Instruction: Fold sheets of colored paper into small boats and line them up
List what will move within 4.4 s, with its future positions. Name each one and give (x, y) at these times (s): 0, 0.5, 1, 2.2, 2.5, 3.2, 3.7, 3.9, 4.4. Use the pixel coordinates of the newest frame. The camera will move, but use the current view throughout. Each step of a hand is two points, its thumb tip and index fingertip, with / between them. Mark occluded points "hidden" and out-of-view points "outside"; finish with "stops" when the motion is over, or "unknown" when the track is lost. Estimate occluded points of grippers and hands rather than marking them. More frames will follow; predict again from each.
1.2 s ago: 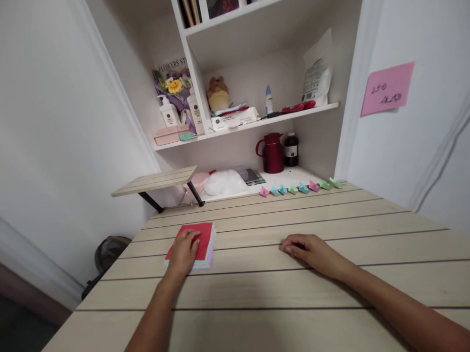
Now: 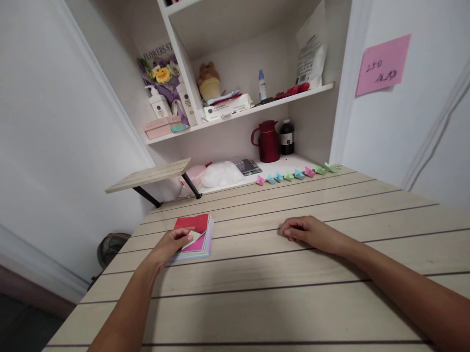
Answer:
left hand: (196, 236)/(193, 240) (193, 246)/(195, 237) (192, 239)/(195, 233) (210, 226)/(200, 219) (207, 237)/(202, 221) (189, 218)/(187, 224) (203, 225)/(193, 217) (205, 232)/(196, 235) (192, 227)/(192, 235)

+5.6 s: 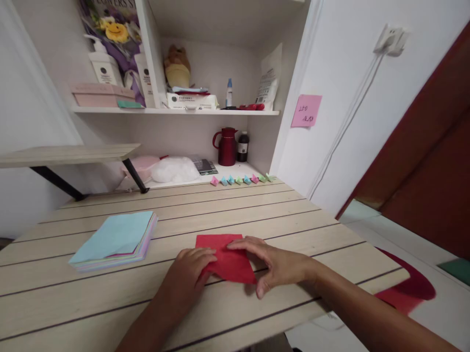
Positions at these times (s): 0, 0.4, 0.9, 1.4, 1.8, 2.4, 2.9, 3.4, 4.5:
red paper sheet: (225, 258) (221, 243) (220, 243) (220, 243) (224, 255) (229, 292) (224, 291) (231, 291) (221, 282)
left hand: (209, 270)/(219, 261) (204, 243)/(197, 226) (197, 248)/(198, 229) (217, 268)/(227, 251) (217, 297)/(227, 266) (237, 345)/(240, 315) (243, 348)/(236, 319) (237, 343)/(230, 304) (233, 335)/(233, 299)
right hand: (255, 302)/(229, 249) (235, 251)/(232, 226) (237, 247)/(230, 224) (237, 245)/(230, 237) (242, 278)/(232, 256) (262, 299)/(258, 304) (248, 287)/(252, 285) (254, 289)/(238, 282) (231, 288)/(238, 271)

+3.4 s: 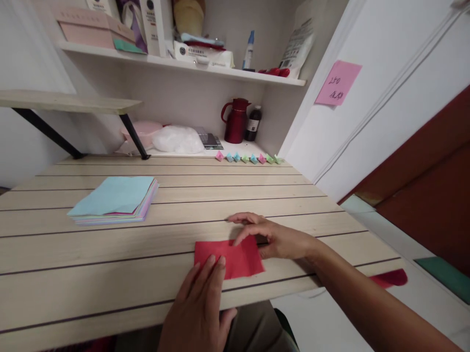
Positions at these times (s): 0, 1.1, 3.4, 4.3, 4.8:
red paper sheet: (229, 258) (219, 249) (237, 256) (235, 279) (226, 254)
left hand: (231, 302)/(227, 269) (227, 295)/(229, 265) (245, 314)/(244, 282) (237, 349)/(228, 284) (238, 324)/(225, 270)
right hand: (252, 259)/(236, 251) (228, 255)/(237, 242) (215, 251)/(211, 245) (260, 296)/(245, 288) (238, 258)/(242, 255)

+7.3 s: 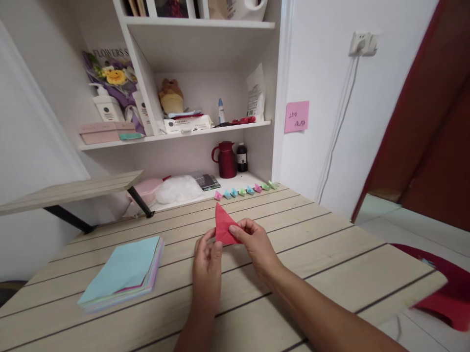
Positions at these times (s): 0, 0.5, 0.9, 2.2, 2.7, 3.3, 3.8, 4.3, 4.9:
red paper sheet: (225, 228) (216, 235) (221, 239) (229, 252) (224, 250) (222, 247) (233, 254) (241, 297) (247, 308)
left hand: (218, 240)/(214, 232) (214, 241)/(215, 244) (213, 240)/(215, 248) (222, 243)/(223, 253) (220, 241)/(225, 242) (216, 239)/(219, 245) (225, 244)/(224, 257) (220, 287)/(218, 272) (227, 312)/(240, 286)
right hand: (231, 227)/(238, 233) (227, 234)/(231, 224) (230, 229)/(223, 236) (233, 224)/(228, 231) (225, 239)/(223, 232) (224, 244)/(224, 228) (229, 248)/(230, 239) (245, 286)/(242, 280) (259, 295)/(237, 278)

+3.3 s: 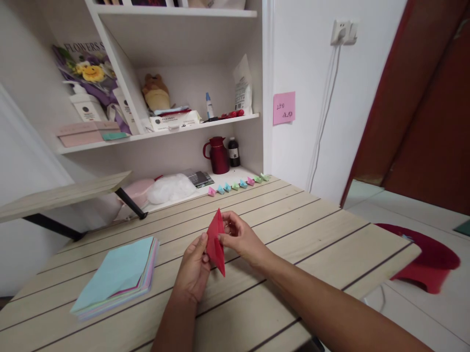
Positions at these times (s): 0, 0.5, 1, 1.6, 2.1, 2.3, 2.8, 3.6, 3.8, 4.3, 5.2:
red paper sheet: (216, 242) (226, 246) (237, 287) (243, 297) (246, 299) (248, 297) stops
left hand: (209, 234)/(213, 240) (218, 238)/(218, 251) (216, 280)/(214, 265) (224, 303)/(236, 277) (227, 303)/(239, 284) (226, 302)/(233, 270) (223, 309)/(245, 297) (259, 323)/(243, 295) (255, 317)/(242, 296) (241, 293)/(237, 297) (240, 297)/(239, 298)
right hand: (217, 238)/(217, 223) (222, 242)/(223, 232) (240, 276)/(237, 271) (254, 283)/(232, 270) (249, 283)/(228, 271) (255, 283)/(245, 293) (268, 295)/(248, 297) (257, 285)/(252, 286) (254, 278)/(255, 284) (251, 273)/(253, 284) (256, 290)/(254, 288)

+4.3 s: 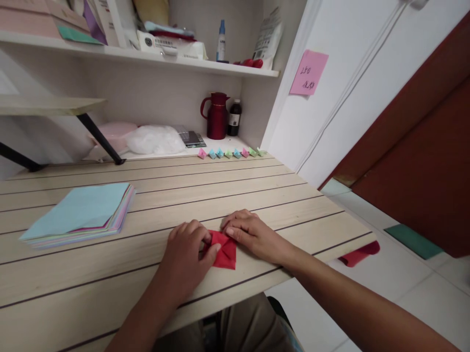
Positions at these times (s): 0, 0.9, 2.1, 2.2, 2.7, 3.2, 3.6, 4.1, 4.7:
red paper sheet: (222, 250) (221, 252) (221, 253) (219, 253) (211, 309) (222, 283) (216, 286) (221, 281) (224, 290)
left hand: (213, 246)/(208, 249) (212, 249)/(210, 251) (205, 246)/(219, 235) (205, 246)/(220, 236) outside/(216, 276) (209, 294)/(216, 282) (205, 278)/(201, 282) (215, 253)/(221, 251) (214, 307)/(218, 287)
right hand: (228, 231)/(226, 241) (228, 246)/(227, 244) (225, 243)/(219, 242) (222, 259)/(217, 242) (225, 318)/(214, 295) (225, 295)/(229, 302) (252, 261)/(244, 260) (229, 272)/(225, 277) (235, 305)/(228, 288)

